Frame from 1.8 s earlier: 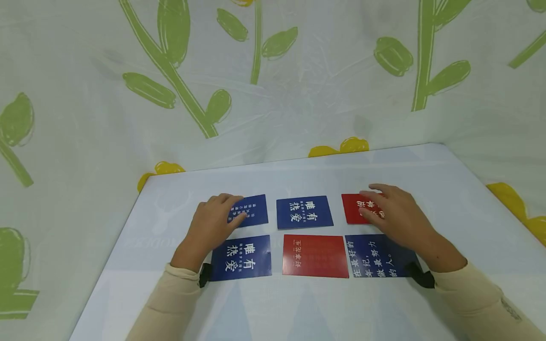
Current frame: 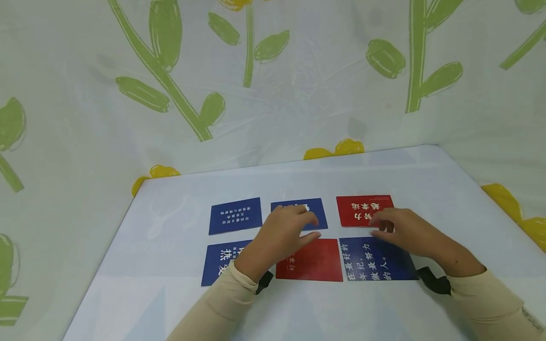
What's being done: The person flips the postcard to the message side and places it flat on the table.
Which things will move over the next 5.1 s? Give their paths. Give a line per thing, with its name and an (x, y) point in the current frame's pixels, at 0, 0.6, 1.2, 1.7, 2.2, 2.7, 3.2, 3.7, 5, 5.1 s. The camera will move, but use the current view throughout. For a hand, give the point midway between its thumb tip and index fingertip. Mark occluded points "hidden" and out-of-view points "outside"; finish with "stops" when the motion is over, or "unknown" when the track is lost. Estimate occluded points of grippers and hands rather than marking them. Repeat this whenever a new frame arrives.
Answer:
left hand: (317, 232) (344, 245) (357, 256) (357, 260) (357, 266) stops
right hand: (369, 235) (377, 241) (382, 246) (386, 248) stops

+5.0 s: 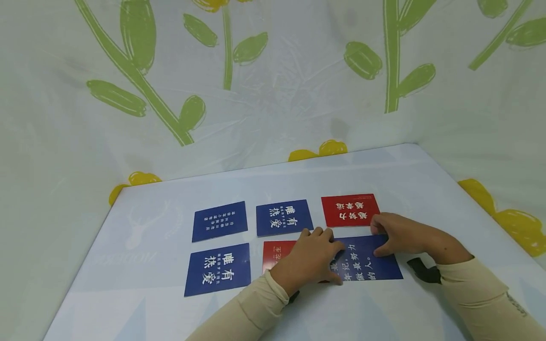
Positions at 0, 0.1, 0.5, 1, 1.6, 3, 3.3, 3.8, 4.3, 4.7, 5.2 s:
blue postcard with white back: (363, 258) (363, 258) (364, 258) (366, 257) (367, 255) (364, 249) (364, 247) (362, 246) (363, 244) (363, 246) (366, 249)
left hand: (344, 268) (344, 267) (344, 268) (344, 267) (345, 263) (356, 254) (358, 252) (360, 250) (364, 249) (365, 238) (359, 235)
right hand: (373, 248) (373, 248) (372, 248) (373, 245) (375, 235) (370, 219) (368, 212) (366, 216) (365, 218) (363, 221) (360, 222)

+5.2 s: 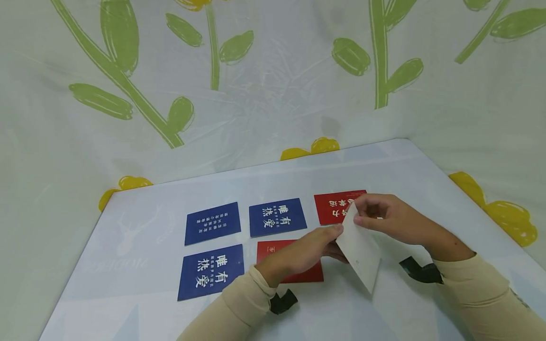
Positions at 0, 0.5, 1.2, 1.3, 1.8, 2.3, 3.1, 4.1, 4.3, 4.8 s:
left hand: (351, 232) (345, 233) (341, 225) (340, 224) (336, 222) (335, 224) (331, 225) (329, 221) (329, 223) (329, 228)

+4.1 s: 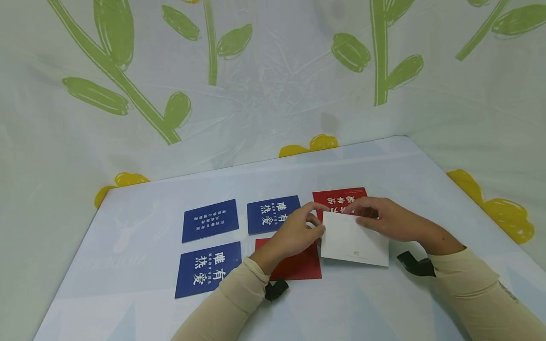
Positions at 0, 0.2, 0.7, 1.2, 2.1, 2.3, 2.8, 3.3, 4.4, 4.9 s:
left hand: (328, 219) (328, 221) (327, 226) (327, 231) (326, 235) (326, 236) (326, 238) (325, 240) stops
right hand: (351, 220) (351, 220) (350, 222) (351, 224) (351, 227) (350, 228) (350, 227) (350, 229) (349, 233) (349, 234)

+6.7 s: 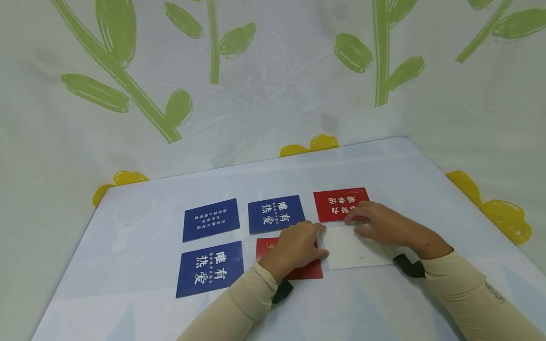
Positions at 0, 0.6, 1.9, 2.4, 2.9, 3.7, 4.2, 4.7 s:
left hand: (326, 244) (326, 244) (327, 244) (330, 234) (334, 213) (330, 220) stops
right hand: (349, 230) (349, 207) (344, 205) (344, 206) (345, 206) (345, 206) (346, 205) (348, 202)

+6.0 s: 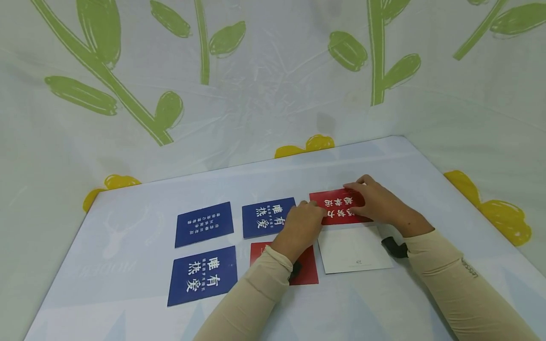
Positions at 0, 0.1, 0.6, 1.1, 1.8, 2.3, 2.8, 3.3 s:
left hand: (324, 222) (325, 222) (327, 216) (316, 200) (315, 198) stops

